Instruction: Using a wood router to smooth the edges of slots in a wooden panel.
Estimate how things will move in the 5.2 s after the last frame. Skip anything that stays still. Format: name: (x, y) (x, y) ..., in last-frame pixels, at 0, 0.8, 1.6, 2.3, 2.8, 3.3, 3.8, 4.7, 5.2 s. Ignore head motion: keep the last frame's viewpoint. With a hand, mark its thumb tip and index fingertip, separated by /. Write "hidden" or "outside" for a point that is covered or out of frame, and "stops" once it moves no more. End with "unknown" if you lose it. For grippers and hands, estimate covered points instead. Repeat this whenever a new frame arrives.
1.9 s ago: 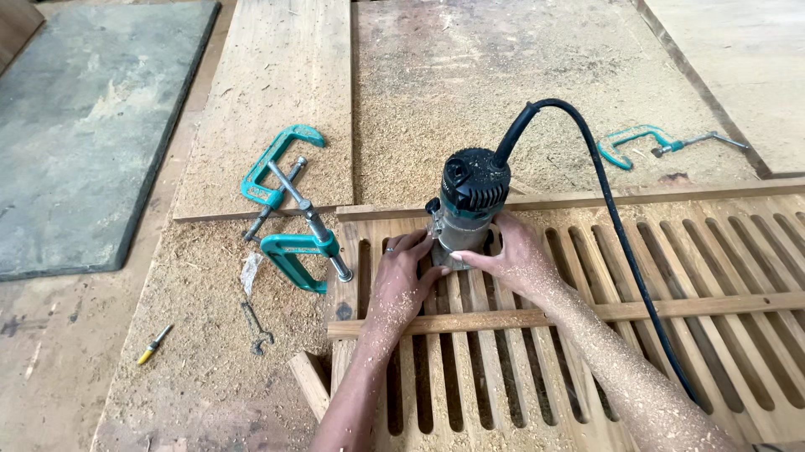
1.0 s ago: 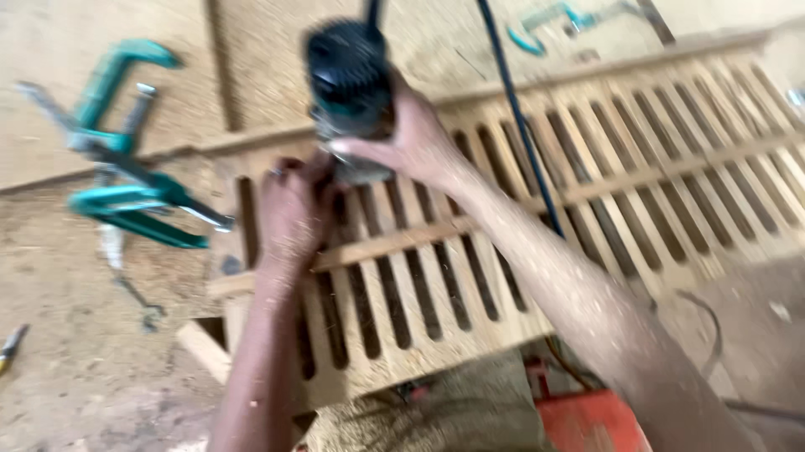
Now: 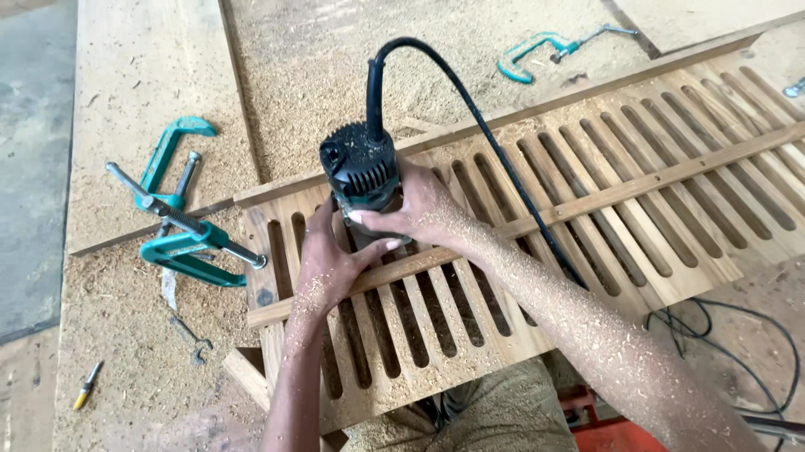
left hand: (397, 244)/(350, 192) (404, 222)/(356, 183) (408, 224)/(355, 178) (400, 225)/(347, 176) (409, 223)/(352, 164) (334, 246)/(327, 223) (377, 297)/(376, 265) (369, 290)/(363, 271) (381, 295)/(350, 222)
right hand: (357, 218)/(367, 176) (599, 396)/(632, 365) (555, 357)/(549, 353) (605, 382)/(579, 386) (398, 254)/(422, 189) (343, 229)/(364, 191) (341, 227)/(361, 186) (342, 226)/(361, 185) (352, 251)/(361, 212)

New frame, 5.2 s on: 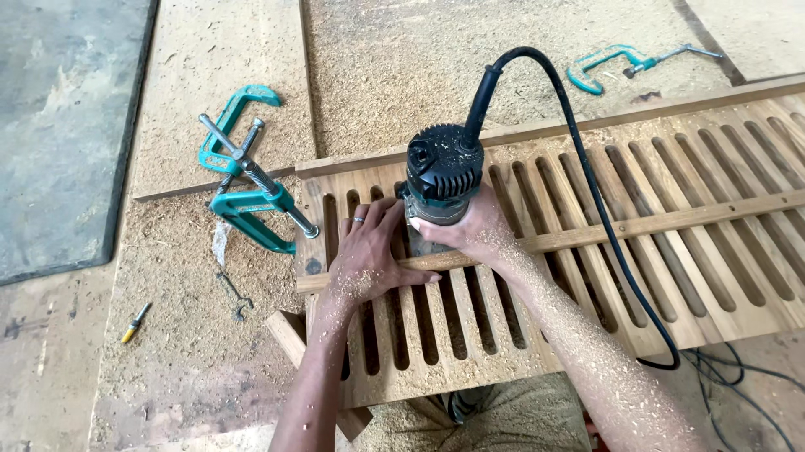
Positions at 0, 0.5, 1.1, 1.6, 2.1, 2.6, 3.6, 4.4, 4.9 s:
corded black and teal wood router: (441, 188) (440, 188) (428, 142) (423, 133) (435, 138) (449, 178) (428, 153) (431, 135) (441, 167)
left hand: (433, 284)/(410, 209) (434, 281)/(405, 207) (403, 218)/(400, 187) (406, 208)/(399, 181) (412, 211)/(408, 185) (421, 243)/(415, 224) (415, 230)/(400, 194) (415, 207)/(403, 178) (422, 226)/(414, 207)
right hand: (414, 236)/(424, 200) (398, 226)/(421, 197) (391, 184)/(409, 147) (388, 173)/(403, 137) (378, 159)/(408, 123) (397, 201)/(419, 167) (382, 169)/(405, 152) (387, 153)/(408, 127) (398, 183)/(424, 154)

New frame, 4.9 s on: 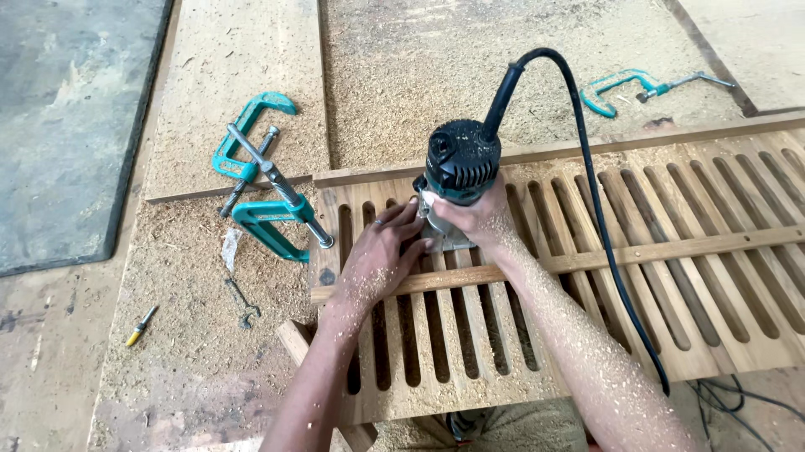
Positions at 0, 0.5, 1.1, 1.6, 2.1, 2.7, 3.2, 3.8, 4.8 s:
corded black and teal wood router: (458, 182) (458, 189) (447, 157) (444, 141) (470, 144) (472, 145) (475, 151) (479, 164) (480, 168)
left hand: (438, 241)/(430, 221) (447, 262)/(431, 219) (440, 242)/(424, 209) (443, 215)/(430, 201) (472, 214)/(456, 207) (473, 218)/(458, 201) (473, 224)/(453, 202) (468, 243)/(448, 205) (461, 241)/(444, 204)
right hand: (414, 197)/(441, 168) (412, 195)/(438, 175) (405, 158)/(428, 140) (400, 145)/(416, 142) (429, 139)/(443, 140) (432, 140)/(444, 134) (443, 143)/(460, 134) (437, 168)/(461, 148) (439, 188)/(469, 148)

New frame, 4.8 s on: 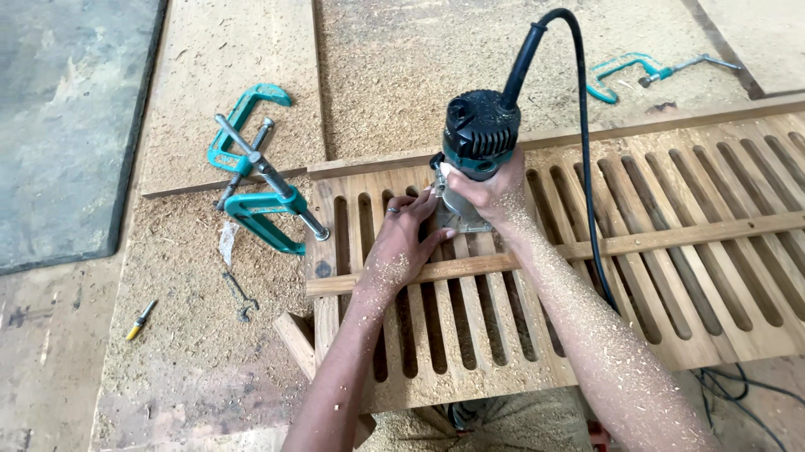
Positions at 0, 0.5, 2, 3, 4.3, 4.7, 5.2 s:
corded black and teal wood router: (475, 157) (474, 149) (482, 136) (483, 158) (479, 165) (479, 168) (486, 189)
left hand: (457, 232)/(439, 195) (456, 220)/(440, 186) (456, 208)/(441, 173) (480, 301)/(441, 192) (498, 300)/(479, 239) (469, 286)/(467, 260) (474, 294)/(450, 197)
right hand: (434, 178)/(464, 137) (438, 180)/(460, 134) (440, 182)/(461, 141) (446, 205)/(469, 159) (449, 212)/(472, 170) (444, 214)/(466, 169) (455, 238)/(472, 194)

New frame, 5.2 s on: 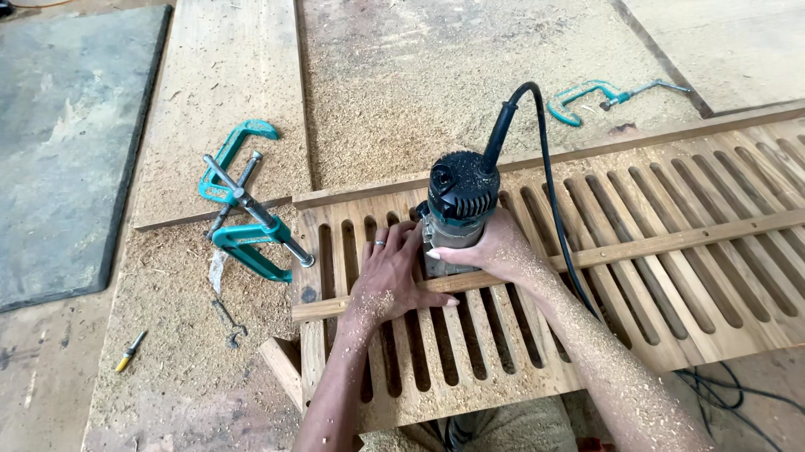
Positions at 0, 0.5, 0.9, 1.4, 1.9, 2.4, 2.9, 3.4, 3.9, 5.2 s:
corded black and teal wood router: (459, 211) (464, 215) (466, 215) (464, 214) (453, 190) (446, 175) (454, 198) (453, 202) (446, 203) (445, 169)
left hand: (452, 311)/(426, 220) (451, 304)/(424, 232) (451, 301)/(423, 234) (449, 304)/(420, 232) (450, 305)/(414, 221) (453, 307)/(414, 219) (455, 262)/(402, 186) (495, 226)/(449, 185) (482, 222)/(441, 187) (426, 237)/(415, 209)
right hand: (432, 258)/(448, 217) (438, 264)/(448, 220) (449, 267)/(453, 217) (442, 265)/(445, 221) (431, 243)/(439, 193) (427, 225)/(436, 178) (425, 251)/(439, 197) (477, 190)/(453, 169) (529, 191)/(469, 192) (443, 219)/(455, 188)

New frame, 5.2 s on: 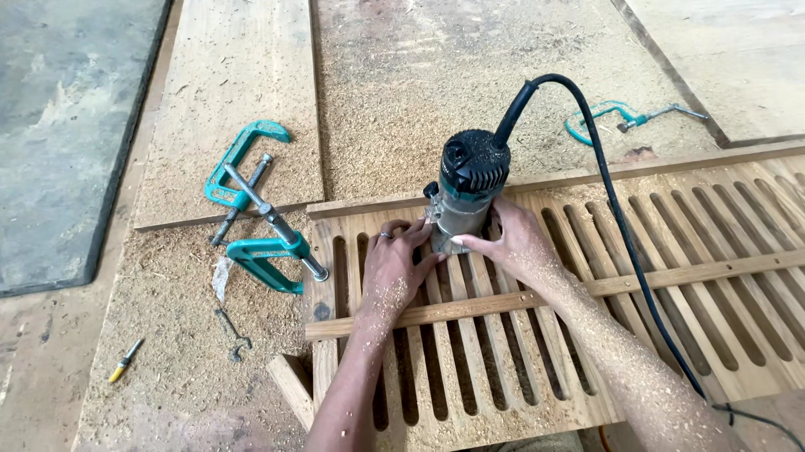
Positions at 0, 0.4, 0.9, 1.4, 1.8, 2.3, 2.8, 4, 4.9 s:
corded black and teal wood router: (468, 188) (467, 183) (474, 185) (487, 217) (493, 238) (483, 237) (470, 200) (478, 204) (473, 200)
left hand: (444, 257)/(433, 226) (441, 248)/(431, 220) (451, 252)/(442, 222) (489, 306)/(448, 251) (481, 324)/(449, 271) (486, 322)/(449, 262) (447, 268)/(439, 239) (457, 265)/(449, 246) (475, 282)/(450, 244)
right hand: (463, 240)/(477, 208) (459, 233)/(475, 199) (452, 216)/(470, 174) (459, 252)/(489, 203) (458, 279)/(485, 233) (462, 273)/(473, 237) (437, 235)/(459, 189) (437, 216)/(457, 187) (426, 204)/(451, 173)

